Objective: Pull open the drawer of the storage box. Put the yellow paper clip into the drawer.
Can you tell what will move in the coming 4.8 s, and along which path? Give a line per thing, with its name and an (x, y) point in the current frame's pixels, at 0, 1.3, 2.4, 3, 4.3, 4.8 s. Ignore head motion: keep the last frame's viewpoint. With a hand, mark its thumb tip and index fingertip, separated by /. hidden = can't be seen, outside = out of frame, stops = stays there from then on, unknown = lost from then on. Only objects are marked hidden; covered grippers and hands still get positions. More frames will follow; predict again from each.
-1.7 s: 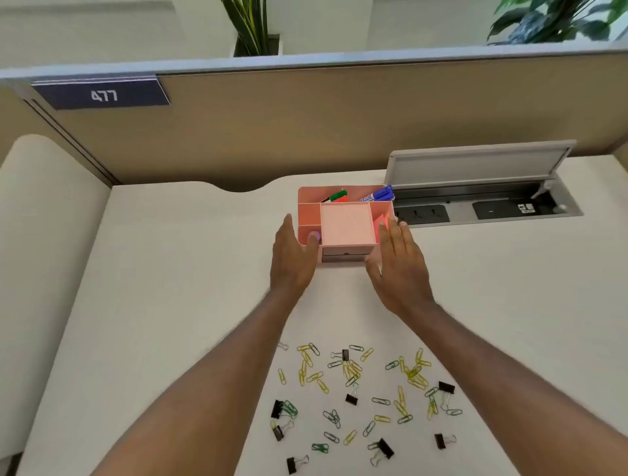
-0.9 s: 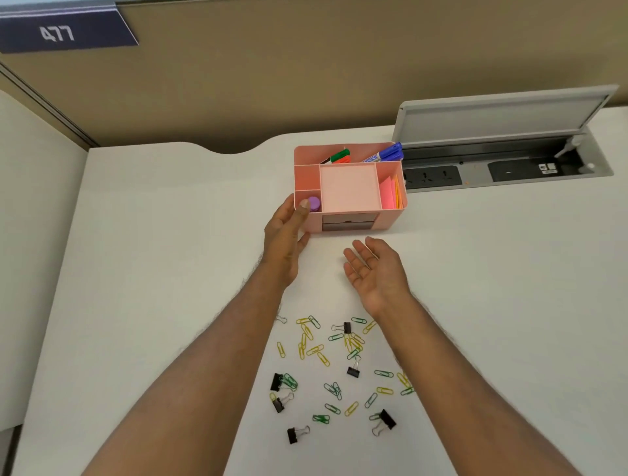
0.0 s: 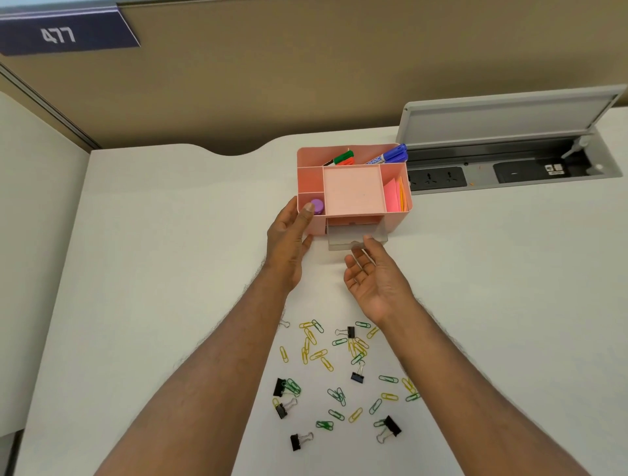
yellow paper clip: (305, 325) (314, 339) (330, 278) (355, 241) hidden hidden
yellow paper clip: (373, 333) (368, 338) (366, 229) hidden hidden hidden
yellow paper clip: (318, 354) (318, 354) (318, 354) (318, 354) (332, 363) (335, 364)
left hand: (313, 207)/(304, 198) (309, 354)/(310, 337) (325, 283)/(329, 283) (336, 233)/(350, 229) (314, 370)/(320, 362) (324, 373)/(326, 372)
right hand: (361, 236)/(355, 242) (380, 349)/(370, 332) (374, 231)/(368, 227) (414, 292)/(404, 282) (396, 367)/(392, 361) (397, 373)/(391, 365)

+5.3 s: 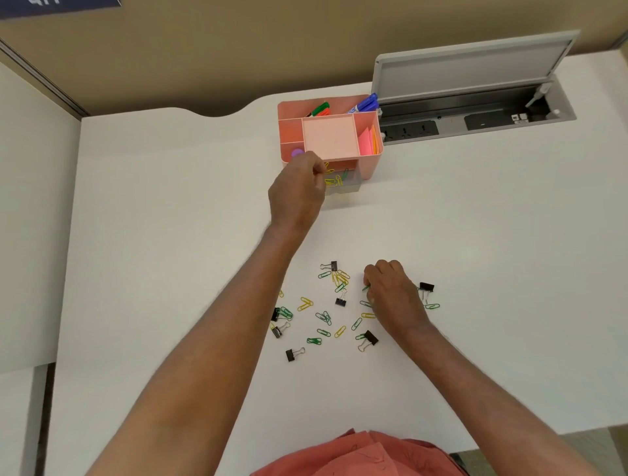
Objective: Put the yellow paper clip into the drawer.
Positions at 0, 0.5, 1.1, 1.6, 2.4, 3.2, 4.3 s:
bunch of yellow paper clips: (391, 270) (391, 270) (379, 261) (373, 256) (331, 181) hidden hidden
left hand: (313, 177)/(321, 174) (319, 242)/(320, 232) (302, 304)/(308, 298) (304, 315)/(306, 310) (310, 302)/(310, 303) (322, 331)/(305, 295) (311, 309)/(316, 310)
right hand: (386, 297)/(373, 288) (367, 288)/(374, 267) (380, 294)/(362, 285) (378, 263)/(374, 259) (366, 206)/(354, 203) (376, 314)/(369, 285) (377, 300)/(372, 297)

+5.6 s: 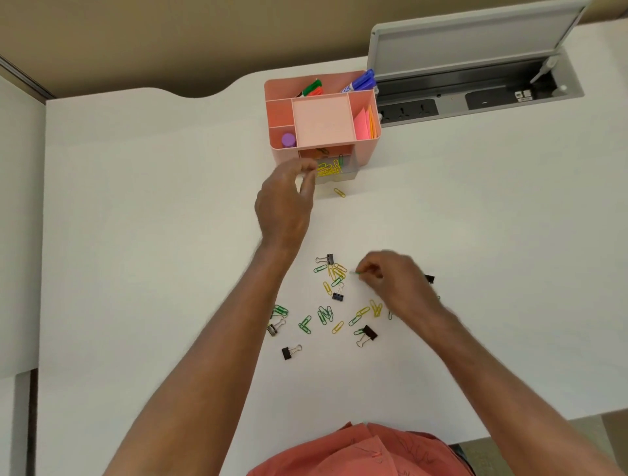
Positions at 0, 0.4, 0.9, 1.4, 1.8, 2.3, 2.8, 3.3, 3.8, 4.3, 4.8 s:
yellow paper clip: (339, 192) (339, 192) (339, 192) (343, 200) (347, 257) hidden hidden hidden hidden hidden hidden
green paper clip: (353, 272) (326, 151) hidden hidden hidden hidden hidden hidden hidden hidden hidden
green paper clip: (320, 268) (320, 268) (320, 268) (323, 278) (323, 278) (321, 278) (321, 242) (321, 158) hidden hidden hidden
bunch of yellow paper clips: (337, 272) (337, 272) (337, 272) (337, 272) (337, 272) (332, 271) (341, 273) (345, 276) (339, 165) (329, 168) hidden
small black binder clip: (338, 296) (338, 296) (339, 293) (352, 290) stops
bunch of yellow and green paper clips: hidden hidden hidden hidden hidden (403, 280) (403, 280) (403, 280) (403, 280) (403, 280) (391, 288)
left hand: (312, 172)/(314, 166) (324, 288)/(312, 260) (339, 296)/(318, 258) (319, 279)/(318, 276) (316, 279)/(316, 282) (314, 281)/(315, 284) (316, 249)/(318, 249) (309, 160)/(315, 160) (327, 292)/(327, 273) (326, 284)/(323, 286) (316, 297)/(319, 300)
right hand: (363, 274)/(358, 274) (338, 147)/(331, 146) (362, 208)/(354, 197) (356, 229)/(349, 205) (337, 283)/(350, 268) (347, 282)/(345, 279) (346, 277)/(342, 268) (355, 276)/(347, 275) (347, 168)/(340, 164) (367, 211)/(358, 208) (401, 305)/(394, 273)

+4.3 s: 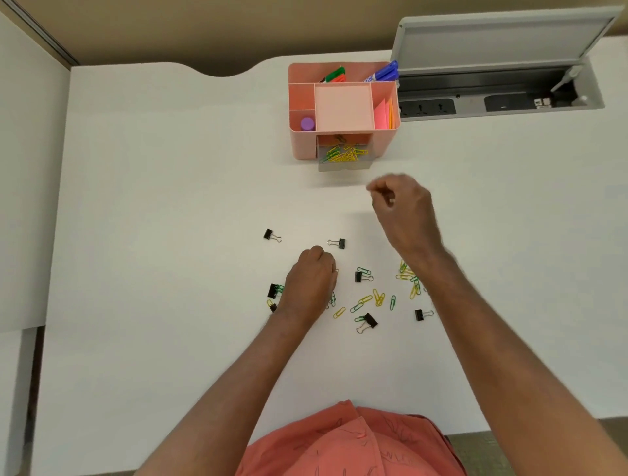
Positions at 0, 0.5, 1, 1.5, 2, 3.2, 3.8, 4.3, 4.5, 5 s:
bunch of yellow and green paper clips: (405, 272) (394, 279) (382, 286) (372, 295) (367, 296) (349, 153) hidden hidden hidden hidden
bunch of green paper clips: (328, 300) (328, 300) (330, 300) (333, 300) (332, 293) (340, 145) hidden hidden hidden hidden
bunch of yellow paper clips: hidden hidden hidden hidden hidden (374, 299) (374, 299) (352, 307) (350, 306) (352, 300)
bunch of green and yellow paper clips: hidden hidden hidden hidden hidden (316, 311) (324, 306) (331, 301) (334, 309) (337, 307)
left hand: (331, 270)/(328, 272) (321, 281)/(323, 284) (325, 313)/(329, 293) (321, 301)/(326, 303) (323, 297)/(330, 295) (332, 145)/(338, 147) (329, 300)/(322, 284) (321, 307)/(320, 302) (317, 307)/(320, 308) (323, 307)/(329, 303)
right hand: (380, 200)/(371, 196) (404, 297)/(399, 265) (396, 290)/(391, 289) (386, 300)/(376, 294) (375, 300)/(372, 297) (387, 187)/(375, 181) (376, 308)/(383, 285) (358, 313)/(351, 300) (365, 315)/(353, 306) (361, 306)/(353, 297)

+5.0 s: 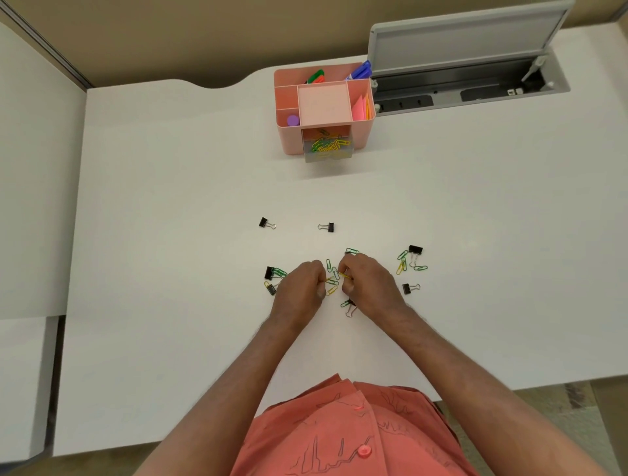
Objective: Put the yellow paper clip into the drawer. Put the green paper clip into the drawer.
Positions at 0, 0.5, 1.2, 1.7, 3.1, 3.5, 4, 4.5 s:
bunch of yellow paper clips: (341, 274) (347, 252) (329, 133) hidden hidden hidden hidden hidden
bunch of green and yellow paper clips: (328, 281) (328, 270) (307, 171) (320, 142) hidden hidden hidden hidden
bunch of green paper clips: hidden (334, 270) (334, 270) (334, 270) (337, 257) (324, 135) hidden hidden
yellow paper clip: hidden hidden (366, 264) (366, 264) (354, 276) (358, 263) (338, 123) hidden
left hand: (316, 284)/(321, 280) (330, 271)/(325, 278) (304, 172)/(307, 171) (326, 170)/(327, 165) (332, 263)/(331, 264) (310, 138)/(314, 138) (300, 189)/(303, 184) (275, 266)/(274, 255)
right hand: (351, 281)/(343, 273) (347, 256)/(343, 255) (342, 134)/(332, 131) (377, 239)/(371, 232) (360, 280)/(353, 271) (358, 261)/(358, 253) (343, 125)/(340, 119) (355, 186)/(346, 184)

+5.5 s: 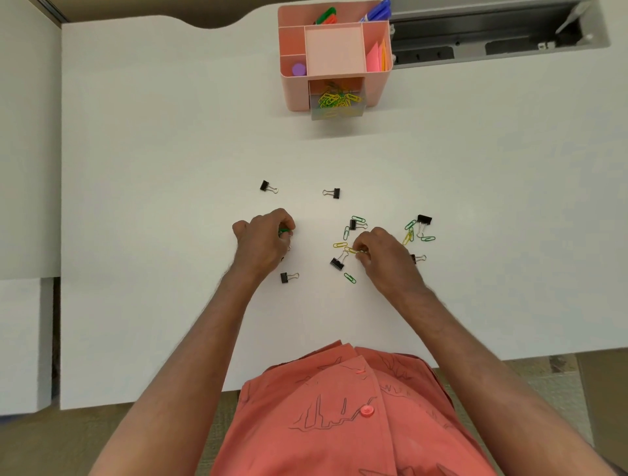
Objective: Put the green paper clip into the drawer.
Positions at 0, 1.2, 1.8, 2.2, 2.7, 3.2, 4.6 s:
green paper clip: (361, 251) (367, 221) (371, 244) (360, 251) (356, 251) (361, 249) hidden
yellow paper clip: (339, 244) (339, 244) (343, 244) (341, 245) (339, 246) (334, 89) hidden
left hand: (278, 233)/(291, 230) (331, 231)/(340, 226) (335, 250)/(340, 241) (326, 248)/(334, 251) (331, 247)/(342, 245) (319, 91)/(336, 84) (280, 256)/(280, 234)
right hand: (361, 254)/(357, 247) (372, 225)/(367, 219) (382, 248)/(367, 240) (367, 251)/(360, 248) (364, 256)/(359, 247) (367, 251)/(362, 249) (348, 239)/(350, 228)

